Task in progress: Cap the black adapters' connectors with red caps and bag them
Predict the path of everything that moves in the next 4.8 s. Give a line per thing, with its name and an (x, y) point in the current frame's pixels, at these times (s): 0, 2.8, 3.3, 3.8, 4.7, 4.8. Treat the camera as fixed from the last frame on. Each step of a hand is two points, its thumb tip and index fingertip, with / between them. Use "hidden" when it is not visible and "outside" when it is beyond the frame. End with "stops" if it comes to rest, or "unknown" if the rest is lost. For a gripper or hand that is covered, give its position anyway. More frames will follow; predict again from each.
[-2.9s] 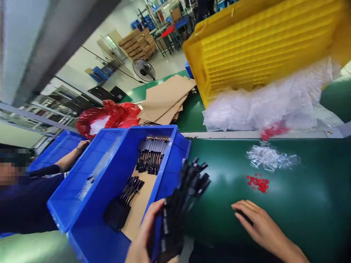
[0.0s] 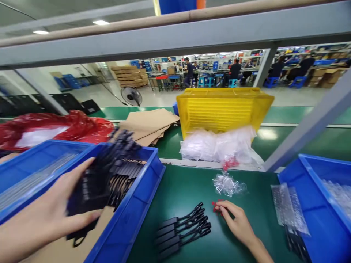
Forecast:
bunch of black adapters: (180, 232) (180, 232) (180, 232) (185, 225) (193, 213) (193, 213)
bunch of black adapters: (101, 181) (176, 189) stops
right hand: (221, 208)/(216, 208) (237, 192)/(232, 193) stops

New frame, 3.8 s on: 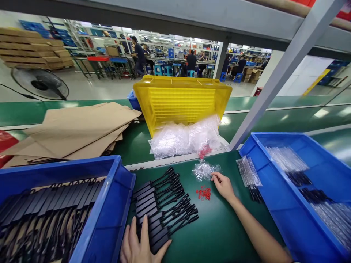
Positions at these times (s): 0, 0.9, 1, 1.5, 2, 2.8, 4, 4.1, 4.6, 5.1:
bunch of black adapters: (175, 226) (181, 211) (181, 211) (181, 211) (181, 211) hidden hidden hidden hidden hidden
right hand: (213, 176)/(210, 176) (214, 176)/(211, 176) (215, 177)/(211, 177) (206, 183)/(205, 185) (208, 187)/(207, 192) (203, 199)/(200, 200) (195, 212)/(194, 212) (194, 213)/(193, 214) (198, 204)/(194, 200) (203, 198)/(197, 199)

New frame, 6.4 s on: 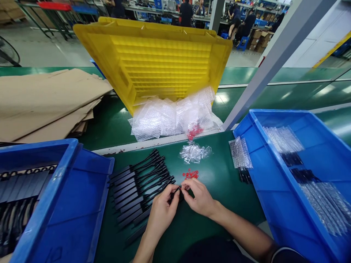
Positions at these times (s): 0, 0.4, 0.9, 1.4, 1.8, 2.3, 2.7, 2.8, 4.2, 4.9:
black adapter with cable: (141, 232) (130, 243) hidden hidden hidden hidden hidden hidden hidden hidden
black adapter with cable: hidden hidden (140, 238) (136, 245) (138, 245) (138, 246) (132, 248) (132, 248) (172, 220) (172, 220)
left hand: (179, 191)/(181, 190) (169, 200)/(171, 199) (178, 203)/(183, 202) (177, 210)/(181, 211) (180, 212)/(183, 211) (179, 212)/(184, 213) (183, 210)/(183, 203) (183, 211)/(184, 203) (172, 197)/(174, 195) (169, 196)/(173, 190)
right hand: (185, 189)/(180, 188) (193, 169)/(191, 173) (193, 168)/(189, 171) (191, 178)/(188, 180) (188, 189)/(186, 192) (191, 198)/(189, 199) (189, 202)/(187, 205) (188, 202)/(187, 205) (179, 182)/(176, 185) (178, 188)/(174, 191)

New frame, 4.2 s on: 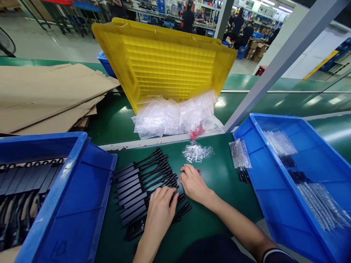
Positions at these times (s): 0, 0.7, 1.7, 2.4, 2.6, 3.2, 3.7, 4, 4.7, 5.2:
left hand: (176, 194)/(178, 192) (175, 193)/(178, 186) (174, 192)/(175, 186) (179, 191)/(180, 194) (175, 189)/(177, 188) (180, 195)/(179, 197) (179, 186)/(180, 186) (179, 187)/(180, 181) (178, 186)/(177, 189) (175, 183)/(178, 180)
right hand: (182, 180)/(180, 182) (182, 185)/(178, 188) (187, 173)/(185, 174) (188, 170)/(186, 172) (187, 167)/(185, 170) (188, 164)/(184, 167) (184, 177)/(182, 180) (182, 181)/(178, 182) (180, 186)/(175, 183) (189, 166)/(187, 167)

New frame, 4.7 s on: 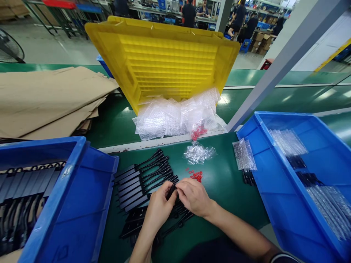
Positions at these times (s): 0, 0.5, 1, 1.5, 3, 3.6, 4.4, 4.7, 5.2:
black adapter with cable: hidden hidden hidden hidden (131, 199) (131, 199) (133, 208) (129, 211) (130, 211)
left hand: (178, 190)/(177, 193) (176, 186)/(179, 183) (175, 191)/(179, 193) (173, 195)/(178, 194) (176, 189)/(178, 189) (171, 184)/(173, 177) (174, 191)/(176, 183) (173, 192)/(178, 187) (170, 191)/(175, 186)
right hand: (181, 189)/(175, 186) (190, 168)/(188, 169) (188, 174)/(185, 178) (185, 181)/(181, 184) (182, 187)/(177, 189) (191, 168)/(188, 170) (178, 183)/(178, 182) (174, 186)/(174, 185) (174, 189)/(173, 188)

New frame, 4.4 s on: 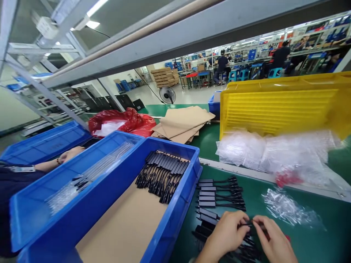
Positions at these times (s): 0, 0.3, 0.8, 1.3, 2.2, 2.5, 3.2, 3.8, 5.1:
black adapter with cable: hidden hidden hidden (212, 204) (209, 205) (209, 205) (215, 207) (213, 208) (206, 214)
left hand: (249, 231)/(252, 224) (249, 231)/(254, 229) (244, 227)/(250, 226) (243, 216)/(246, 212) (244, 212)/(245, 211) (244, 210)/(243, 209) (257, 224)/(256, 217) (253, 221)/(252, 221) (238, 213)/(242, 211)
right hand: (256, 224)/(254, 224) (254, 225)/(252, 223) (252, 228)/(249, 226) (274, 222)/(267, 214) (270, 215)/(264, 216) (263, 219)/(257, 219) (263, 220)/(259, 219) (258, 224)/(252, 222) (269, 211)/(266, 217)

